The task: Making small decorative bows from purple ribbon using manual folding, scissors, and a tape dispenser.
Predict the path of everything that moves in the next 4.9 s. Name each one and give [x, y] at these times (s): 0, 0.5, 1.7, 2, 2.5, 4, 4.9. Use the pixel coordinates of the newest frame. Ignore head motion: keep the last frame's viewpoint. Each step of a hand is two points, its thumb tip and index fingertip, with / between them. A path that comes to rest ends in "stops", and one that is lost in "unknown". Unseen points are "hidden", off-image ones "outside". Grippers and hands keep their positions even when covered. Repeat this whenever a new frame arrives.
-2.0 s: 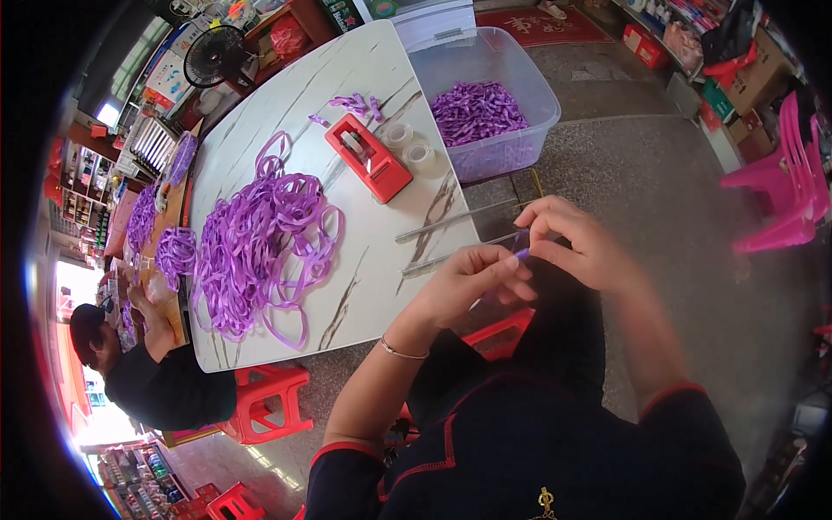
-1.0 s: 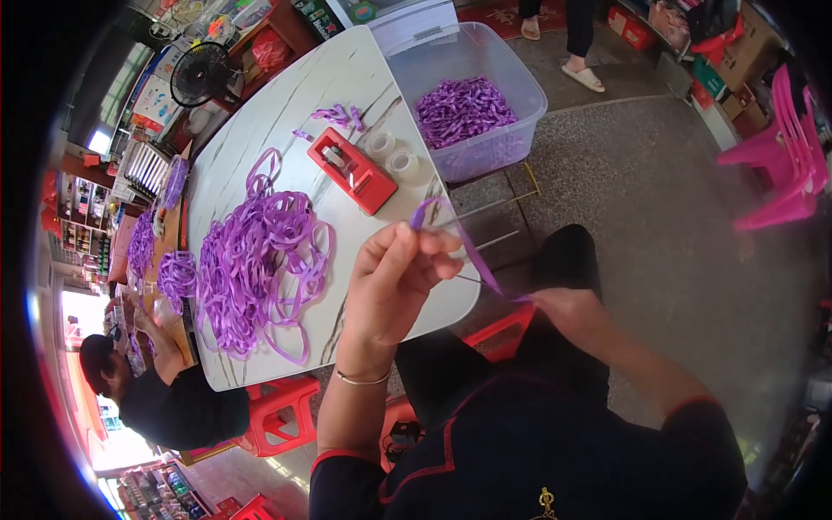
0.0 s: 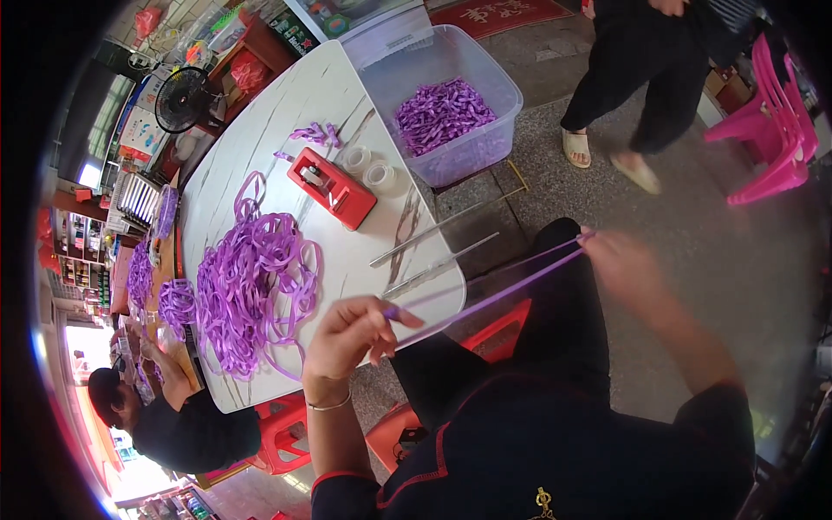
purple ribbon: [494, 289] [536, 269] [515, 338] [509, 330] [524, 237] [506, 299] [511, 307]
left hand: [377, 310]/[385, 333] [437, 330]/[439, 345] [504, 352]/[498, 346] [507, 349]/[505, 366] [436, 224]/[435, 212] [455, 205]/[445, 202] [460, 209]/[448, 204]
right hand: [590, 254]/[589, 245] [599, 233]/[609, 190] [527, 351]/[530, 354] [533, 354]/[538, 347] [515, 219]/[514, 221] [540, 387]/[543, 381] [558, 404]/[549, 401]

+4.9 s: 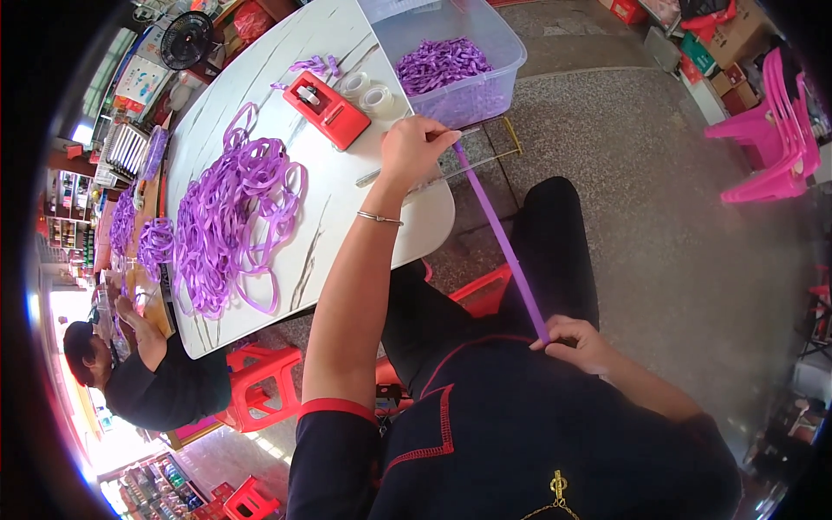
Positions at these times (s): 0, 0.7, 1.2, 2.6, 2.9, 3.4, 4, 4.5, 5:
purple ribbon: [501, 239] [470, 80] [448, 122] [472, 164] [470, 163] [468, 158] [461, 160] [462, 159] [471, 177]
left hand: [455, 138]/[444, 134] [456, 141]/[448, 140] [442, 129]/[439, 131] [457, 139]/[450, 138] [457, 143]/[451, 142] [444, 194]/[474, 201] [451, 186]/[470, 178] [459, 197]/[470, 178] [426, 176]/[480, 173]
right hand: [545, 353]/[535, 348] outside/[432, 12] [425, 68]/[422, 82] [473, 147]/[468, 160] [477, 185]/[475, 186] [477, 179]/[476, 184] [426, 128]/[435, 145] [319, 106]/[330, 111] [362, 133]/[372, 129]

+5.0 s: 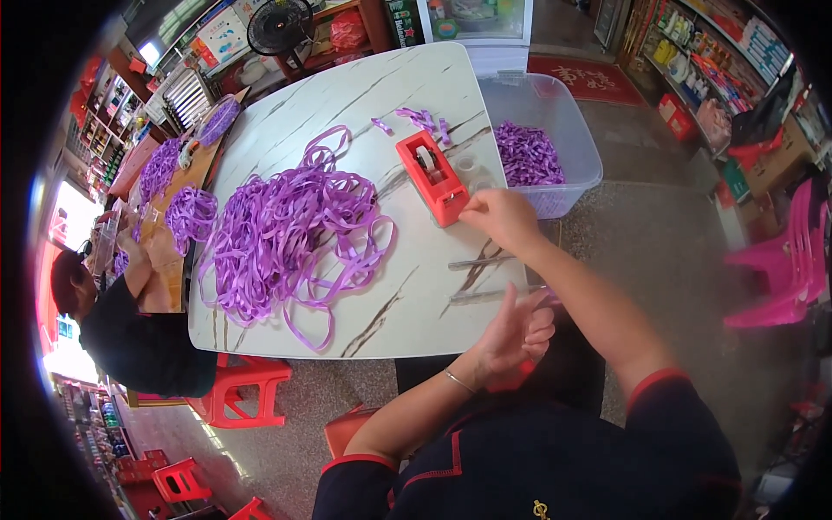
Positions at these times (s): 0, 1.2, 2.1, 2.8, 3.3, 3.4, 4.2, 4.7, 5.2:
purple ribbon: [551, 294] [544, 275] [541, 275] [540, 275] [534, 276] [532, 277] [539, 276] [541, 278] [549, 280]
right hand: [464, 218]/[471, 215] [547, 274]/[559, 261] [541, 270]/[527, 272] [560, 262]/[550, 272] [534, 271]/[522, 277] [531, 269]/[519, 276] [543, 268]/[535, 274] [552, 257]/[533, 260] [548, 260]/[541, 271]

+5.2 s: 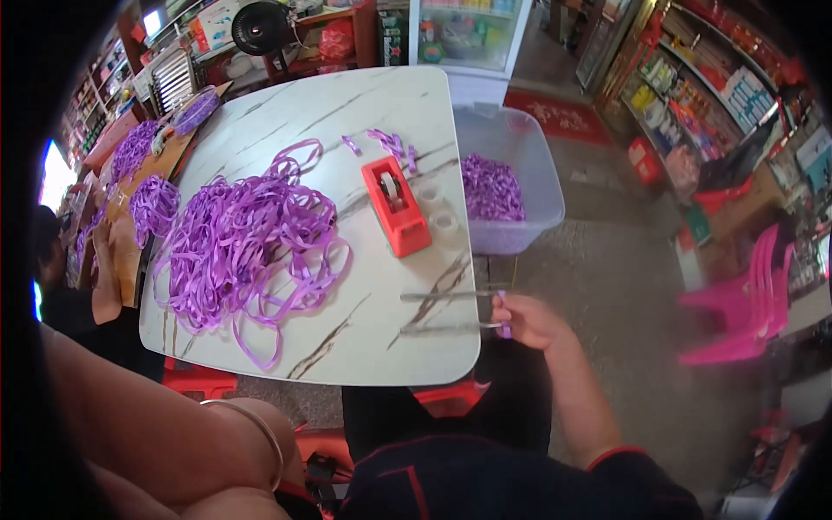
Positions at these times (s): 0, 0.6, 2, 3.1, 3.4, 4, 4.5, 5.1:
purple ribbon: [503, 315] [577, 311] [413, 157] stops
purple ribbon: hidden hidden [320, 266] [533, 359] [570, 351] [541, 332] [529, 350] [550, 352]
right hand: [503, 295]/[496, 305] [578, 283]/[575, 287] [468, 314]/[458, 303] [582, 343]/[578, 341] [605, 321]/[607, 311] [509, 390]/[501, 384] [586, 352]/[589, 340] [583, 374]/[596, 361]

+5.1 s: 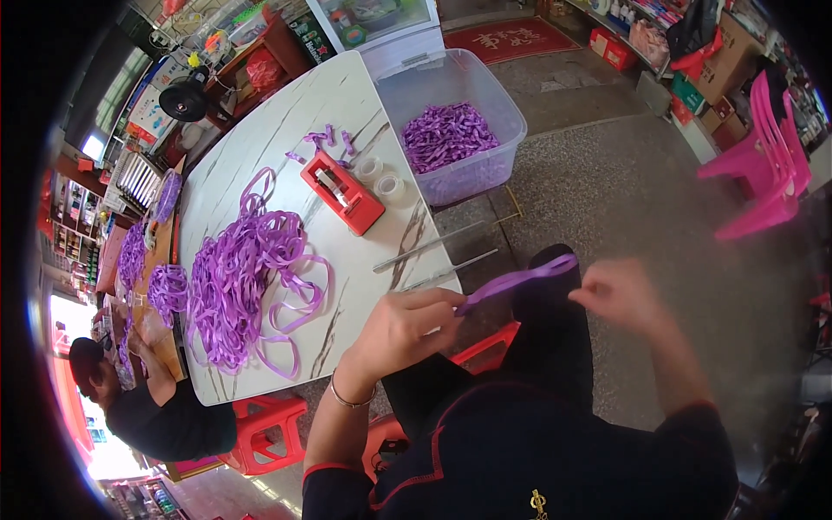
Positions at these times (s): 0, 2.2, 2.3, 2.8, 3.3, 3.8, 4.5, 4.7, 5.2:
purple ribbon: [517, 278] [493, 294] [497, 309] [507, 320] [515, 325] [442, 177] [482, 269] [490, 287] [463, 223]
left hand: [452, 319]/[441, 323] [464, 226]/[456, 222] [461, 222]/[452, 217] [462, 220]/[452, 216] [462, 221]/[453, 219] [458, 225]/[451, 225] [468, 232]/[461, 228] [466, 231]/[460, 227] [445, 215]/[444, 218]
right hand: [578, 289]/[588, 271] [524, 362]/[521, 361] [530, 388]/[528, 384] [543, 415]/[537, 409] [558, 427]/[547, 419] [414, 90]/[408, 112] [500, 301]/[494, 307] [520, 344]/[510, 343] [452, 177]/[441, 189]

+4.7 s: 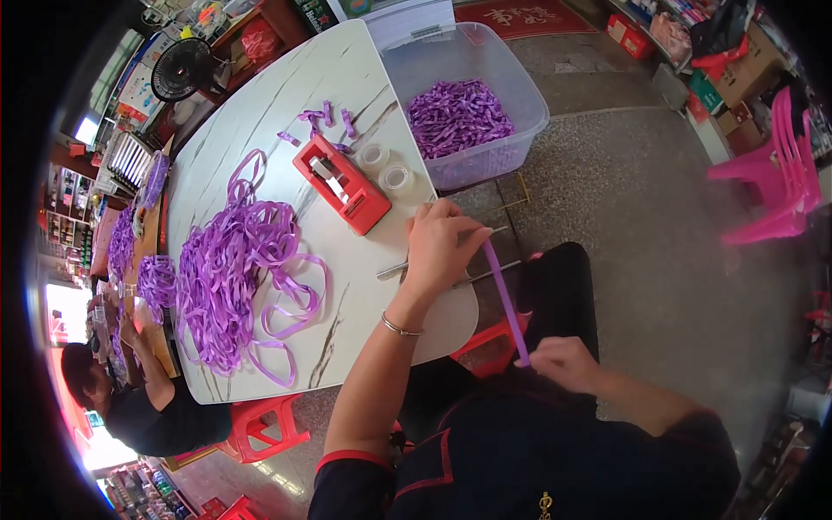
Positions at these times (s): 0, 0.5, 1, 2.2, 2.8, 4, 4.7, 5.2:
purple ribbon: [507, 299] [483, 227] [493, 253] [489, 249] [491, 251] stops
left hand: [485, 234]/[478, 229] [462, 215]/[460, 217] [486, 230]/[477, 225] [475, 311]/[496, 307] [451, 275]/[503, 279] stops
right hand: [534, 361]/[523, 358] [474, 174]/[460, 187] [495, 255]/[487, 261] [498, 274]/[493, 278] [502, 273]/[498, 282] [330, 175]/[341, 180] [382, 206]/[392, 200] [465, 231]/[481, 234]

